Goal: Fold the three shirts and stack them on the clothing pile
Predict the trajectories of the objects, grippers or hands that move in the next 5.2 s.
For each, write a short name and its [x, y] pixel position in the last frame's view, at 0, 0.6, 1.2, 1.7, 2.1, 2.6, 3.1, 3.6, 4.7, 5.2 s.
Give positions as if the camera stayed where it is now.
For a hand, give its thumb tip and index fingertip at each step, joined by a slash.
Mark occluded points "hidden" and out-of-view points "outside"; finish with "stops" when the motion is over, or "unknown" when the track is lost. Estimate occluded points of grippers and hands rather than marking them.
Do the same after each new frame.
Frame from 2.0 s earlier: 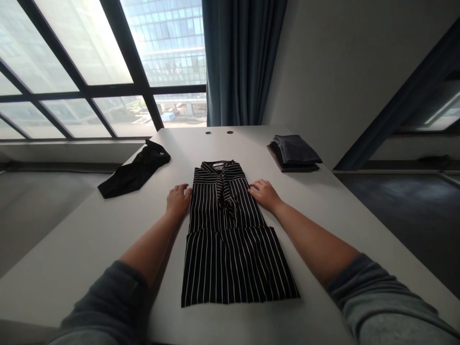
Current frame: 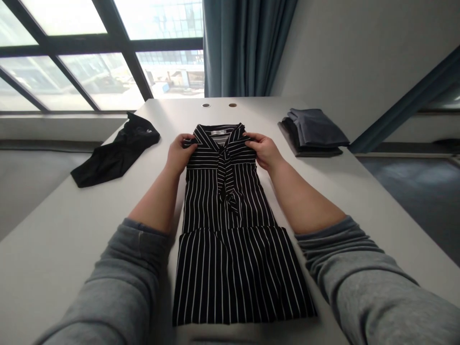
black and white striped shirt: [230, 222] [232, 239] [234, 239] [234, 238] [233, 235] [232, 240] [233, 244] [233, 245] [233, 242] [233, 240]
left hand: [196, 147]/[193, 139] [190, 183]/[188, 159] [183, 207]/[196, 207] [192, 205]/[188, 207] [192, 196]/[183, 190] [216, 182]/[218, 172] [205, 179]/[207, 173] [201, 178]/[198, 179] [194, 184]/[190, 171] [190, 182]/[188, 179]
right hand: [244, 142]/[244, 135] [256, 184]/[254, 158] [265, 204]/[248, 208] [255, 213]/[252, 212] [253, 207]/[261, 184] [241, 176]/[241, 164] [245, 181]/[244, 171] [247, 175]/[247, 172] [257, 186]/[255, 165] [254, 199]/[250, 177]

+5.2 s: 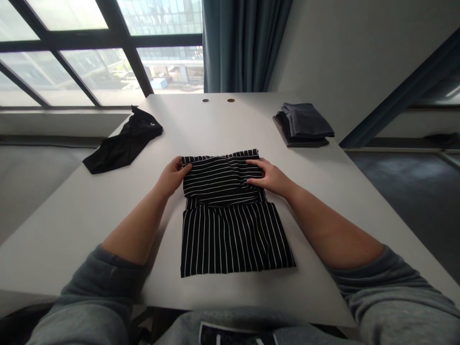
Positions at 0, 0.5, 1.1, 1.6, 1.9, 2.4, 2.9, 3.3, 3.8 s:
black and white striped shirt: [230, 216] [232, 221] [234, 236] [235, 242] [240, 243] [234, 236] [234, 237] [232, 240] [230, 245]
left hand: [193, 165]/[191, 164] [187, 199]/[182, 192] [175, 258]/[183, 264] [182, 288]/[188, 282] [219, 253]/[221, 237] [235, 259]/[234, 232] [181, 230]/[178, 215] [192, 228]/[191, 219] [189, 232]/[183, 228]
right hand: [247, 180]/[244, 162] [267, 195]/[273, 164] [284, 231]/[275, 237] [294, 249]/[279, 258] [271, 239]/[254, 224] [242, 249]/[241, 220] [271, 229]/[279, 211] [265, 232]/[267, 218] [265, 219]/[263, 194]

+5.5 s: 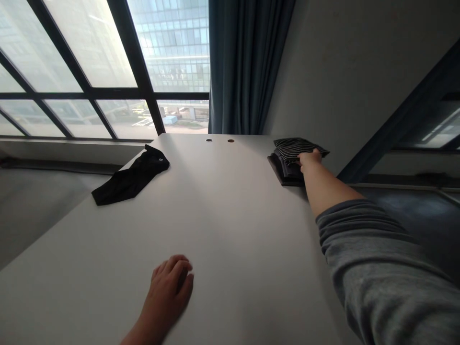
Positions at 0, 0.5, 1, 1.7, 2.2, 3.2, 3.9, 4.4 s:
plain black garment: [134, 177] [134, 177] [134, 177] [134, 177] [134, 177] [135, 176] [176, 200] [219, 227]
left hand: [187, 274]/[190, 272] [187, 275]/[190, 271] [187, 274]/[190, 272] [186, 278]/[191, 273] [180, 248]/[183, 235] [132, 194]/[128, 193] [206, 215]/[203, 210] [222, 241]/[218, 235]

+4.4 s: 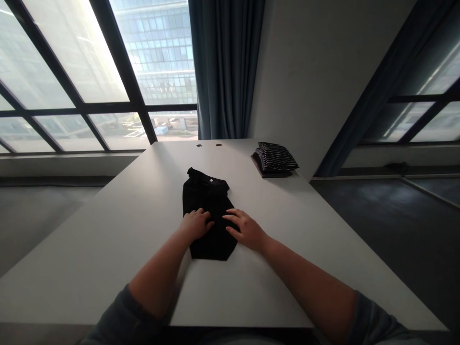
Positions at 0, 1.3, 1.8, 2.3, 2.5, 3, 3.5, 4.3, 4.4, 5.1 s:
plain black garment: [210, 211] [199, 224] [198, 231] [203, 255] [204, 255] [202, 248] [211, 250] [213, 259] [213, 265] [210, 264]
left hand: [213, 223]/[210, 219] [176, 245]/[183, 237] [164, 271]/[167, 268] [175, 231]/[176, 232] [190, 205]/[189, 197] [167, 188]/[166, 184] [202, 187]/[199, 185] [209, 205]/[209, 207] [209, 209]/[208, 211] [209, 213]/[206, 215]
right hand: [229, 228]/[223, 218] [233, 241]/[231, 239] [245, 242]/[241, 243] [246, 237]/[243, 232] [222, 213]/[220, 201] [237, 175]/[235, 175] [210, 185]/[207, 182] [220, 213]/[219, 214] [221, 217]/[219, 218] [221, 217]/[217, 219]

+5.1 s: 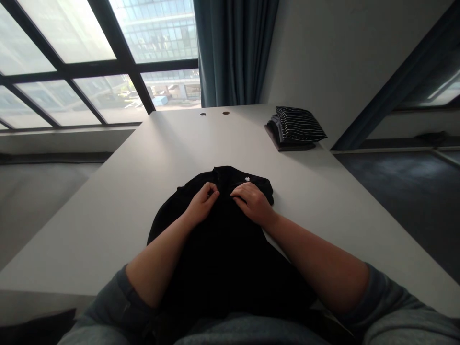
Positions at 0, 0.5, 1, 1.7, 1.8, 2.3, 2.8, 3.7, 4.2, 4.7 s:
left hand: [219, 192]/[216, 195] [225, 198]/[223, 201] stops

